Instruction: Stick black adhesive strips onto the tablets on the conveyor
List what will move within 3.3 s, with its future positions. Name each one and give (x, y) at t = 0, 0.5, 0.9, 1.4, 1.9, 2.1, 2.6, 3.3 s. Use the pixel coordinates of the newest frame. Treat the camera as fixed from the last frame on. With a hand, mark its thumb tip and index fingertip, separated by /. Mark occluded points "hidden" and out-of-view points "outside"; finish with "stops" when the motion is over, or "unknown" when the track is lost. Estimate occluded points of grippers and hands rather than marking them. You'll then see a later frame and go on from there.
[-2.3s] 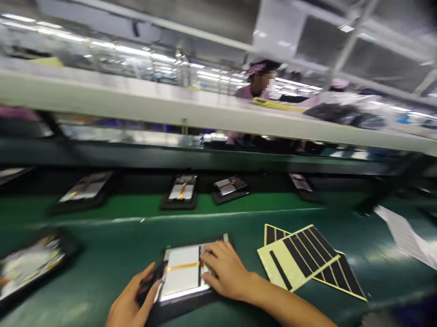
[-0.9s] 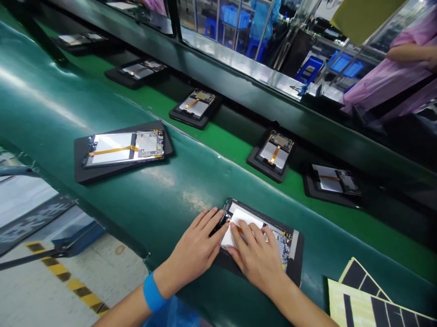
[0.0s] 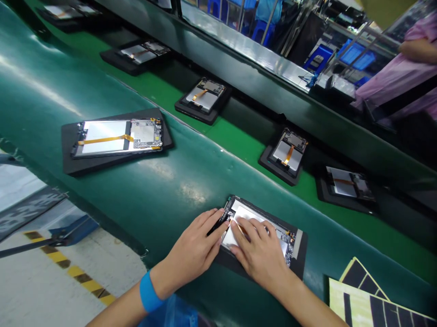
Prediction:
left hand: (216, 236)/(231, 223) (217, 236)/(234, 224) (218, 236)/(235, 224) (217, 236)/(234, 222) (199, 233)/(203, 199) (197, 226)/(201, 195) (204, 225)/(200, 194) (200, 231)/(202, 204)
right hand: (231, 244)/(231, 225) (233, 243)/(230, 225) (236, 243)/(231, 226) (239, 240)/(233, 224) (232, 235)/(226, 231) (216, 233)/(213, 227) (217, 225)/(216, 234) (232, 222)/(234, 227)

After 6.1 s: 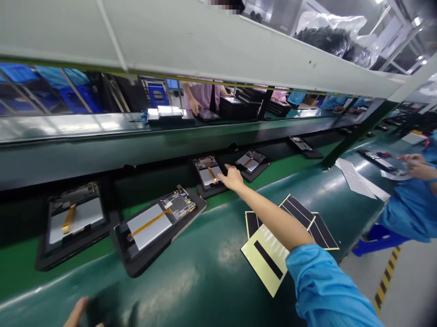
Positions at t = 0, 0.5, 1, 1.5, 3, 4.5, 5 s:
opened tablet on black foam pad: (160, 225) (167, 220) (197, 193) stops
opened tablet on black foam pad: (209, 173) (215, 171) (243, 182) (199, 274) (179, 281) stops
black adhesive strip: hidden (112, 286) (166, 211) outside outside hidden hidden
right hand: (216, 173)/(220, 167) (223, 166)/(224, 168) (252, 183)/(252, 189) (204, 316)/(201, 311) outside outside outside

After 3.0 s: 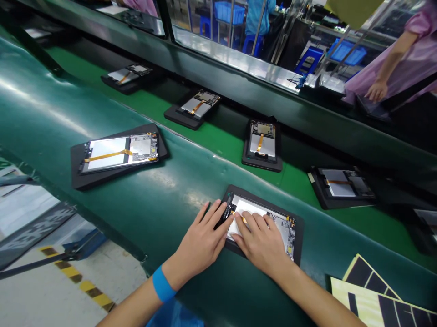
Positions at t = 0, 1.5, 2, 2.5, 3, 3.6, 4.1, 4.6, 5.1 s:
black adhesive strip: (206, 210) hidden hidden (207, 229) (219, 234) (222, 238) (239, 215) (232, 213) hidden
left hand: (224, 232)/(236, 216) (222, 232)/(233, 216) (222, 230)/(233, 214) (214, 226)/(227, 211) (228, 251)/(244, 232) (224, 255)/(233, 209) (212, 235)/(219, 202) (216, 235)/(232, 217) (224, 229)/(234, 213)
right hand: (233, 232)/(236, 214) (229, 239)/(231, 217) (235, 237)/(232, 218) (242, 228)/(237, 218) (229, 231)/(219, 224) (224, 240)/(223, 242) (241, 214)/(241, 219) (234, 214)/(233, 217) (265, 204)/(266, 199)

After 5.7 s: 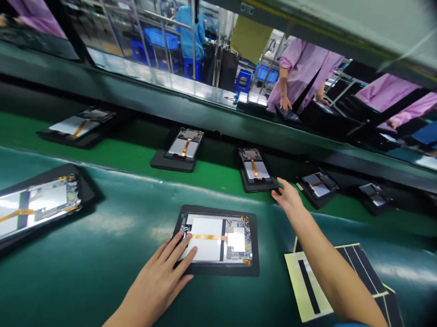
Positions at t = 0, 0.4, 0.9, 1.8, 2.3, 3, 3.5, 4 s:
opened tablet on black foam pad: (217, 240) (233, 204) (242, 172) stops
opened tablet on black foam pad: (255, 168) (253, 158) (266, 218) (217, 242) stops
left hand: (189, 268)/(198, 249) (208, 224)/(212, 210) (214, 184)/(214, 177) (173, 252)/(174, 247) (168, 254)/(173, 251) (166, 260)/(175, 253) (175, 274)/(184, 253) (175, 276)/(184, 253)
right hand: (278, 177)/(277, 179) (269, 164)/(266, 167) (292, 237)/(285, 232) (193, 249)/(188, 243) (193, 247)/(189, 250) (192, 250)/(186, 253) (193, 253)/(186, 256) (191, 263)/(183, 255)

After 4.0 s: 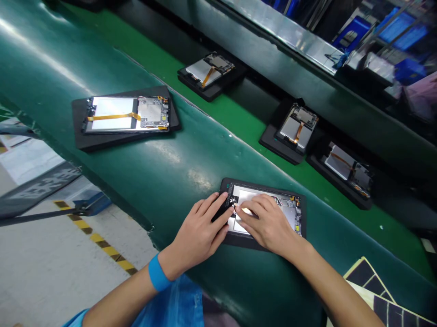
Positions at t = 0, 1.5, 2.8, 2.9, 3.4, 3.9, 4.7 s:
opened tablet on black foam pad: (264, 213) (264, 213) (264, 213) (264, 213) (258, 214) (285, 200) (358, 162)
opened tablet on black foam pad: (293, 129) (293, 129) (293, 129) (293, 129) (293, 129) (340, 142) (333, 254)
left hand: (224, 224)/(235, 210) (197, 206)/(219, 193) (227, 229)/(238, 211) (229, 223)/(236, 206) (228, 236)/(243, 219) unknown
right hand: (240, 221)/(235, 211) (216, 217)/(215, 225) (236, 199)/(237, 196) (255, 193)/(253, 190) (352, 183)/(353, 188) (344, 152)/(334, 154) (330, 285)/(310, 265)

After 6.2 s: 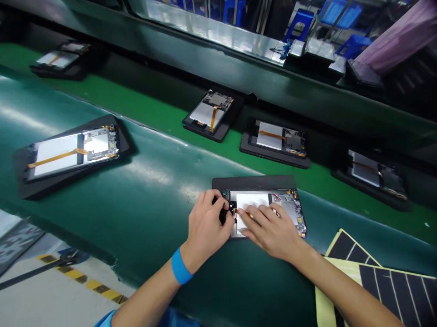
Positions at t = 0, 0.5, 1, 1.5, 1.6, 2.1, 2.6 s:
left hand: (225, 211)/(227, 213) (230, 233)/(237, 215) stops
right hand: (243, 230)/(240, 213) (243, 230)/(241, 212) (243, 230)/(240, 213) (244, 231)/(238, 212) (246, 230)/(238, 213) (252, 222)/(238, 214) (250, 221)/(238, 213)

